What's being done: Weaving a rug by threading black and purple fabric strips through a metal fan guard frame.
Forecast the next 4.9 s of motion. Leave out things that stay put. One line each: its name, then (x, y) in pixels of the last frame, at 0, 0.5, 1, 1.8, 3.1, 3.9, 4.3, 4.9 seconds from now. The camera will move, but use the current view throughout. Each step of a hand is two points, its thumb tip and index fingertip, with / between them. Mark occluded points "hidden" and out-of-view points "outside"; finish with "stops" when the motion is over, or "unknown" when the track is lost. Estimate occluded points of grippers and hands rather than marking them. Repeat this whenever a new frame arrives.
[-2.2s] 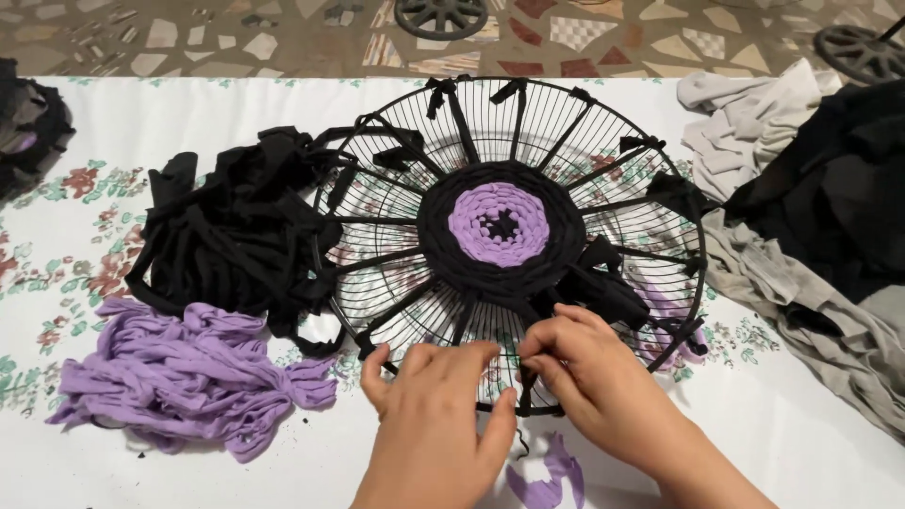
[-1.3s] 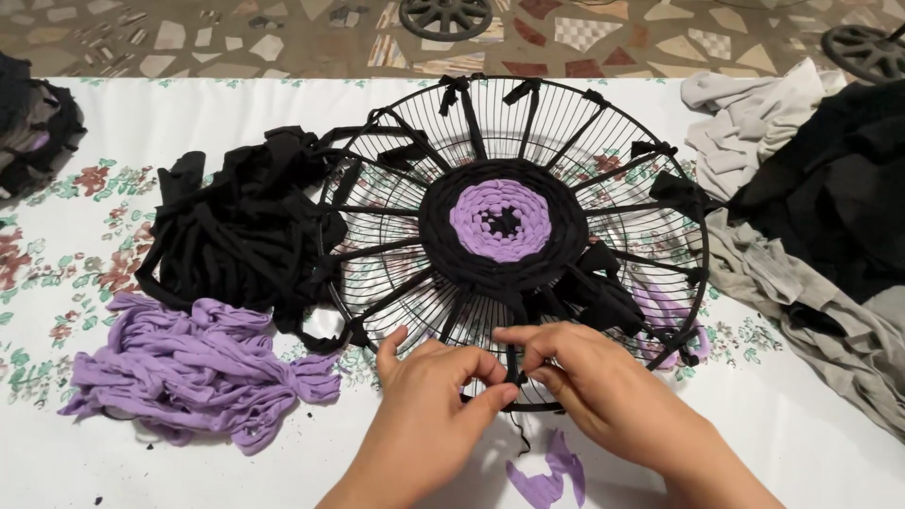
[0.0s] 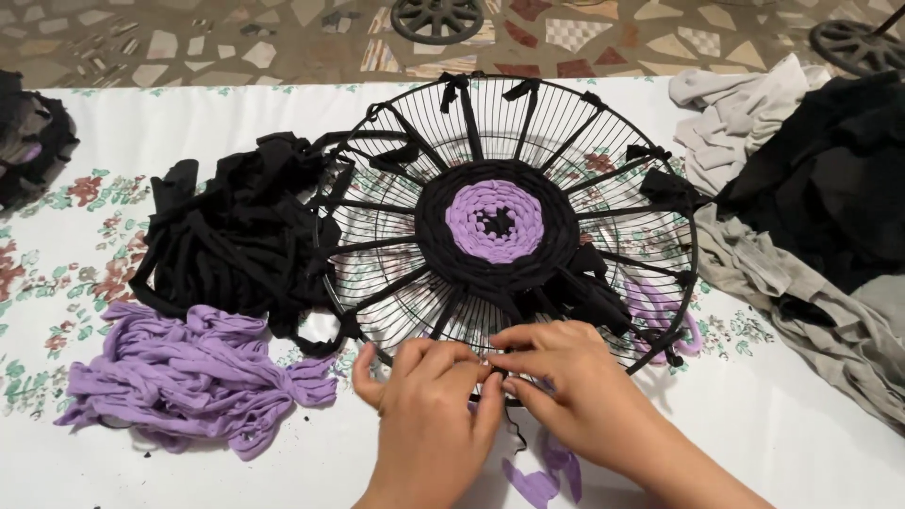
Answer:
black fabric weaving strip: (590, 293) (590, 293) (590, 293) (590, 293) (530, 333) (571, 318) (624, 334) (530, 334)
left hand: (495, 383)/(486, 378) (494, 374)/(492, 376) (494, 377)/(487, 385) (495, 371)/(485, 377) (526, 374)/(495, 358) (488, 369)/(447, 347) (488, 367)/(474, 326) (478, 327)/(460, 294)
right hand: (514, 392)/(501, 366) (509, 400)/(510, 363) (506, 392)/(507, 372) (504, 377)/(528, 379) (526, 374)/(531, 301) (564, 344)/(552, 301) (644, 298)/(624, 319) (534, 353)/(525, 324)

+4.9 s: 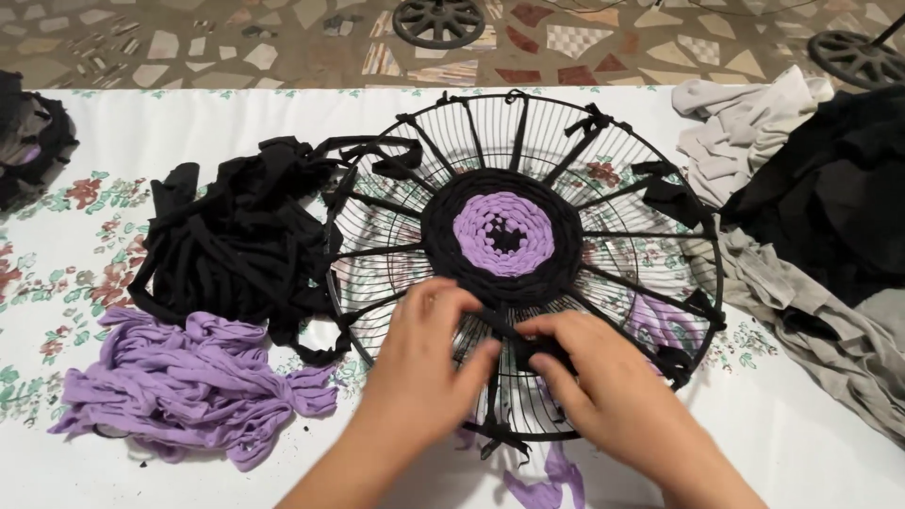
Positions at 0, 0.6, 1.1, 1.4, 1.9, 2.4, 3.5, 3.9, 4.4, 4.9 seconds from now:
round metal fan guard with woven rug: (512, 249) (513, 256) (522, 253) (518, 252) (525, 256) (522, 254) (537, 260) (522, 259) (510, 259) (517, 264)
black fabric weaving strip: (537, 346) (544, 371) (588, 337) (575, 382) (524, 358) (513, 392) (631, 324) (608, 371) (544, 376) (508, 400)
left hand: (483, 338)/(463, 304) (537, 405)/(525, 370) (416, 365)/(452, 336) (505, 371)/(490, 336) (509, 385)/(503, 365) (526, 412)/(502, 387) (439, 372)/(473, 349) (458, 362)/(453, 336) (508, 413)/(517, 348) (523, 420)/(505, 398)
right hand: (539, 364)/(529, 334) (547, 382)/(543, 324) (614, 337)/(604, 312) (597, 354)/(571, 338) (552, 372)/(528, 335) (531, 414)/(514, 380) (686, 289)/(676, 289) (586, 380)/(608, 367) (558, 395)/(530, 348) (523, 423)/(508, 368)

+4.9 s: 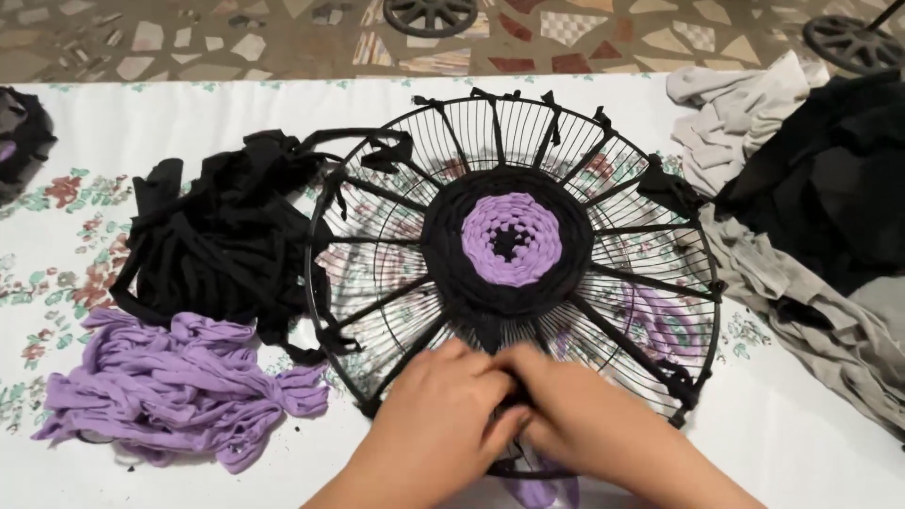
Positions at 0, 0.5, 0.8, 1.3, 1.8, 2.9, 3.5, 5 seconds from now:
black fabric weaving strip: (502, 396) (519, 361) (511, 366) (561, 331) (556, 347) (604, 321) (625, 303) (564, 339)
left hand: (517, 415)/(499, 393) (518, 409)/(505, 362) (505, 415)/(514, 376) (535, 408)/(526, 366) (541, 427)/(545, 385) (444, 362)/(457, 294) (524, 419)/(520, 389) (506, 397)/(494, 393)
right hand: (517, 418)/(502, 362) (566, 378)/(542, 324) (550, 393)/(538, 377) (592, 341)/(559, 317) (598, 360)/(566, 346) (608, 309)/(597, 284) (631, 305)/(632, 259) (584, 321)/(568, 315)

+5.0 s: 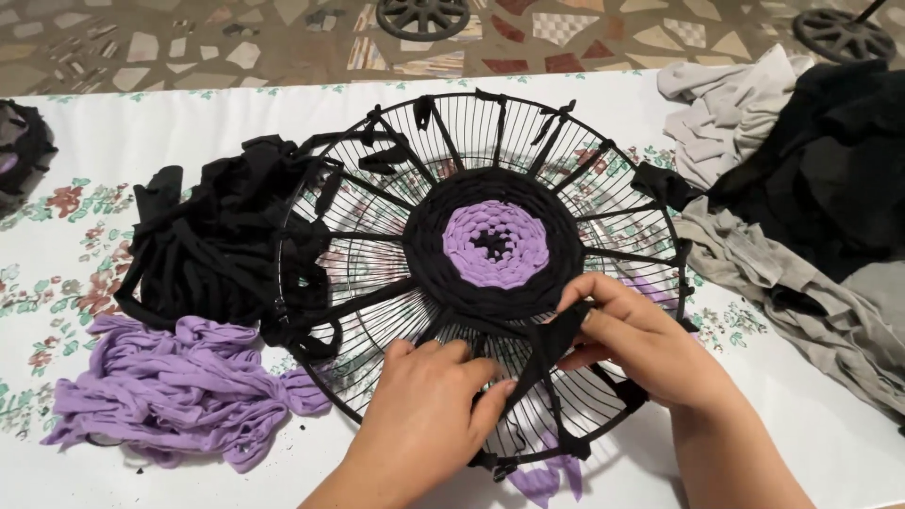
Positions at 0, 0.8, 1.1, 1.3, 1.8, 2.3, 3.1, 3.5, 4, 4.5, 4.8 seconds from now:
black fabric weaving strip: (559, 335) (536, 346) (504, 398) (499, 356) (505, 362) (515, 357) (525, 397) (603, 309) (547, 331) (514, 359) (509, 357)
left hand: (500, 393)/(489, 389) (517, 381)/(501, 300) (505, 397)/(503, 382) (522, 406)/(516, 388) (543, 441)/(527, 429) (546, 441)/(543, 411) (524, 441)/(525, 382) (461, 366)/(479, 347) (522, 406)/(514, 389) (525, 433)/(523, 377) (502, 433)/(517, 391)
right hand: (579, 317)/(562, 311) (562, 350)/(551, 323) (588, 337)/(564, 321) (526, 380)/(523, 343) (531, 377)/(526, 375) (550, 347)/(541, 351) (524, 400)/(519, 386) (637, 289)/(636, 281) (572, 338)/(565, 318) (544, 367)/(535, 334) (534, 362)/(532, 354)

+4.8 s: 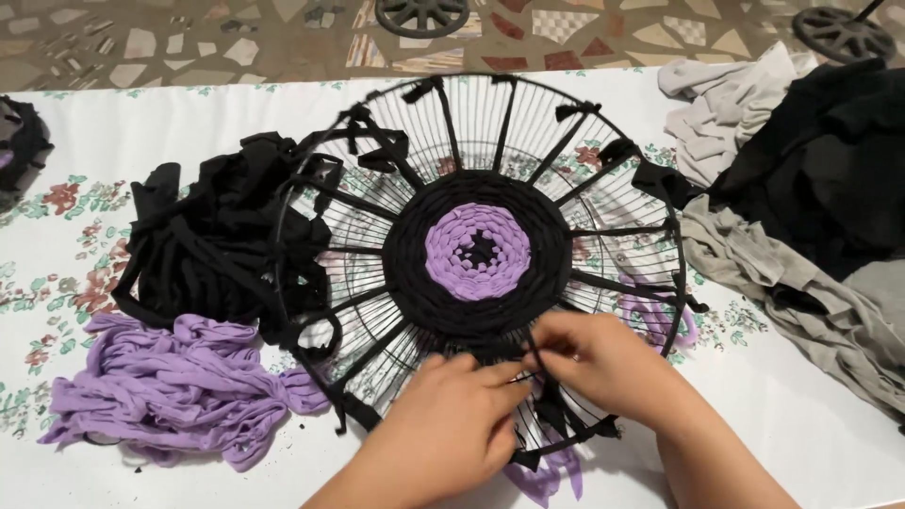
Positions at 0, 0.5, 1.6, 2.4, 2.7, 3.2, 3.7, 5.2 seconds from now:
round metal fan guard with woven rug: (478, 256) (482, 256) (480, 252) (465, 204) (465, 204) (459, 201) (462, 203) (453, 201)
black fabric weaving strip: (512, 353) (538, 336) (486, 322) (535, 309) (543, 304) (544, 316) (537, 321) (525, 306)
left hand: (505, 428)/(520, 387) (496, 368)/(491, 355) (515, 328)/(499, 324) (527, 307)/(520, 309) (532, 319)/(520, 309) (543, 334)/(534, 312) (535, 327)/(533, 319) (532, 317)/(529, 312)
right hand: (538, 358)/(535, 350) (564, 345)/(564, 324) (587, 453)/(558, 427) (561, 312)/(557, 305) (574, 294)/(563, 305) (570, 303)/(558, 319) (562, 324)/(553, 308) (548, 316)/(562, 309)

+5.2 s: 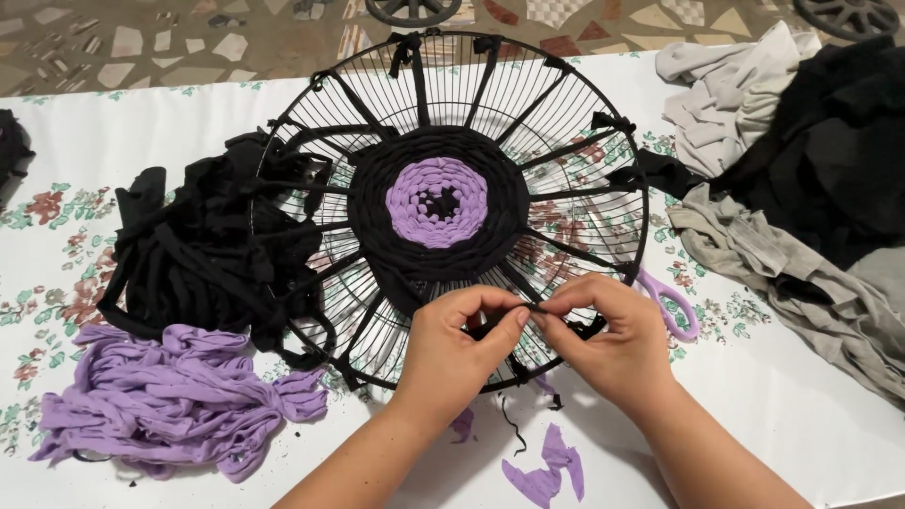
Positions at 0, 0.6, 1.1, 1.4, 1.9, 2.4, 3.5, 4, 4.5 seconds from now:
black fabric weaving strip: (518, 310) (495, 305) (479, 299) (466, 301) (461, 295) (463, 307) (466, 304) (461, 301) (484, 300)
purple-handled scissors: (649, 287) (649, 287) (636, 289) (648, 251) (588, 288) (557, 302) (551, 303) (547, 303) (579, 257)
left hand: (524, 321)/(522, 315) (514, 309)/(514, 300) (501, 297)/(499, 289) (492, 298)/(492, 285) (482, 288)/(485, 276) (493, 301)/(493, 291) (486, 301)/(491, 293) (486, 299)/(487, 292) (499, 300)/(504, 290)
right hand: (542, 319)/(554, 311) (570, 306)/(558, 289) (641, 306)/(667, 296) (678, 281)/(690, 270) (615, 341)/(633, 275) (584, 342)/(601, 293) (578, 343)/(608, 314) (572, 350)/(605, 312) (584, 304)/(613, 284)

